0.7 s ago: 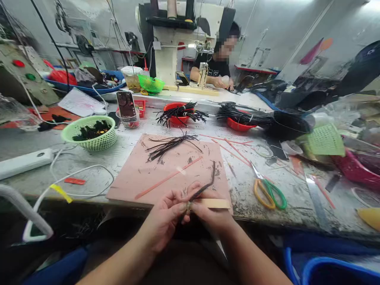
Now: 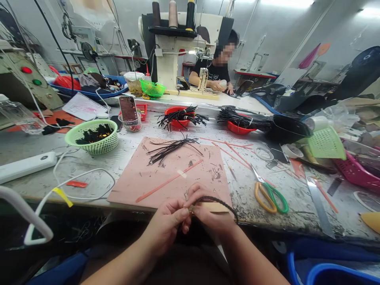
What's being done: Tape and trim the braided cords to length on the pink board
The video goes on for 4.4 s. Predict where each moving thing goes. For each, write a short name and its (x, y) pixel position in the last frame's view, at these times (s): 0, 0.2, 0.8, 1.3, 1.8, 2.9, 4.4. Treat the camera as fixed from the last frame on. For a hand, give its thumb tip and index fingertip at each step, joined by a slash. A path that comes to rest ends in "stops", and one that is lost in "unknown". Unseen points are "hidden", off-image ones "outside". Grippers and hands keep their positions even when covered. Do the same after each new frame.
black braided cord: (216, 200) (216, 198) (214, 208) (214, 203) (210, 193) (191, 168) (188, 174)
roll of masking tape: (214, 207) (215, 206) (216, 210) (215, 206) (217, 209) (215, 171) (218, 173)
scissors with yellow and green handles: (267, 190) (267, 190) (267, 190) (267, 190) (267, 190) (267, 190) (201, 241)
left hand: (192, 209)/(187, 215) (193, 210)/(187, 219) (192, 209)/(186, 216) (192, 205)/(189, 212) (194, 210)/(191, 216) (184, 200)/(182, 210) (175, 207)/(173, 214)
right hand: (191, 208)/(187, 209) (190, 210)/(190, 214) (192, 207)/(188, 207) (191, 206)/(188, 208) (193, 205)/(192, 205) (213, 171)/(216, 171) (201, 258)/(189, 236)

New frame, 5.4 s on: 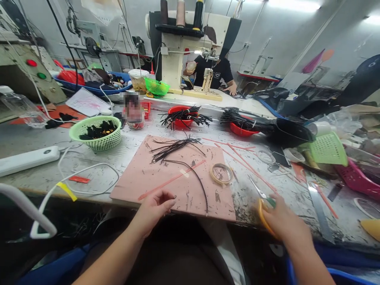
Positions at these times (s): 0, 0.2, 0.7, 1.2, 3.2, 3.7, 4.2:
black braided cord: (196, 174) (196, 174) (196, 174) (202, 162) (195, 154) stops
left hand: (177, 200)/(173, 199) (178, 201)/(177, 199) (166, 203)/(174, 200) (166, 197)/(170, 201) unknown
right hand: (255, 201)/(268, 197) (264, 197)/(269, 192) (220, 219)/(205, 213) (226, 184)/(220, 184) unknown

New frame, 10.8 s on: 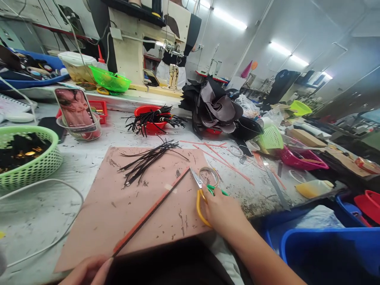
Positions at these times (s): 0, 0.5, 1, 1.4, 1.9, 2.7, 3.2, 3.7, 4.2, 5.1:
black braided cord: hidden (160, 209) (159, 212) (159, 208) (174, 175) (218, 198) (220, 207) (204, 190) (206, 189) (201, 194)
roll of masking tape: (208, 177) (208, 177) (208, 177) (208, 177) (209, 181) (243, 236) (242, 221) (247, 232) (237, 230) (256, 237)
scissors with yellow and green handles: (204, 193) (205, 195) (205, 198) (235, 185) (253, 201) stops
right hand: (208, 200)/(203, 185) (208, 204)/(205, 188) (209, 207)/(206, 191) (234, 194)/(235, 179) (209, 191)/(205, 186) (214, 233)/(214, 231) (206, 233)/(209, 224) (217, 232)/(218, 217) (207, 229)/(212, 218) (212, 230)/(211, 231)

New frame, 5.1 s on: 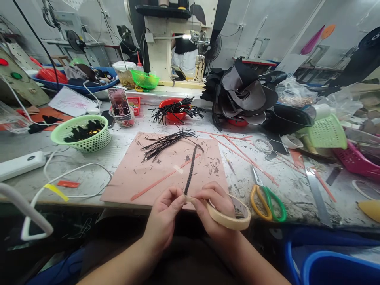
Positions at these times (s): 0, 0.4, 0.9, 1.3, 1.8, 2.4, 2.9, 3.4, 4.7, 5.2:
black braided cord: (191, 170) (196, 174) (194, 169) (197, 169) (213, 182) (221, 199) (215, 185) (208, 189) (186, 168) (191, 170)
roll of masking tape: (229, 212) (228, 200) (223, 201) (216, 198) (220, 202) (226, 201) (224, 200) (225, 202) (224, 167) (224, 167)
scissors with yellow and green handles: (264, 196) (264, 196) (264, 196) (264, 196) (264, 196) (264, 196) (264, 196) (264, 196) (266, 194) (209, 240)
left hand: (184, 194)/(181, 201) (187, 198)/(183, 204) (187, 194)/(184, 201) (188, 196)/(182, 200) (190, 198)/(186, 202) (193, 198)/(189, 205) (197, 199)/(192, 205) (195, 203)/(193, 212) (181, 198)/(178, 205) (180, 205)/(176, 212)
right hand: (195, 199)/(193, 200) (200, 194)/(193, 198) (194, 196)/(194, 196) (190, 197)/(193, 193) (191, 200)/(189, 199) (197, 198)/(192, 199) (197, 200)/(195, 203) (194, 203)/(192, 207) (260, 201)/(266, 184) (205, 258)/(195, 234)

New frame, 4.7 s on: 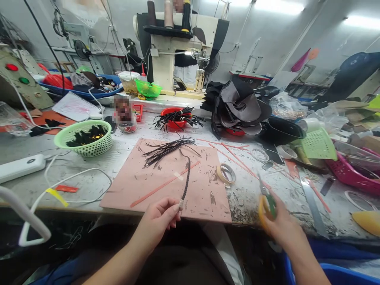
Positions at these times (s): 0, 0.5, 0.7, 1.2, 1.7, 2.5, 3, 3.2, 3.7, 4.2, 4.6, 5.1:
black braided cord: (188, 174) (194, 176) (194, 176) (199, 173) (200, 170) (171, 161) hidden hidden hidden hidden hidden hidden
roll of masking tape: (226, 174) (226, 174) (226, 174) (226, 174) (226, 174) (223, 169) (221, 166) (236, 169) (265, 196) (274, 205) (263, 205) (258, 200)
scissors with yellow and green handles: (266, 202) (211, 246) (210, 246) (205, 238) (262, 204) (269, 203) (273, 202) stops
left hand: (183, 204)/(180, 210) (183, 210)/(179, 218) (181, 209)/(178, 218) (181, 203)/(178, 211) (185, 209)/(183, 205) (152, 171)/(151, 174) (161, 154)/(160, 155) (199, 178)/(196, 179) (224, 200)/(218, 207) (224, 203)/(215, 210) (218, 199)/(210, 206) (218, 203)/(216, 197)
right hand: (260, 209)/(265, 192) (208, 265)/(196, 241) (207, 264)/(196, 241) (199, 248)/(194, 239) (253, 202)/(263, 197) (189, 154)/(184, 155) (220, 170)/(225, 175) (231, 169)/(231, 172) (235, 192)/(237, 190) (227, 197)/(226, 204) (220, 196)/(217, 201) (229, 193)/(225, 194)

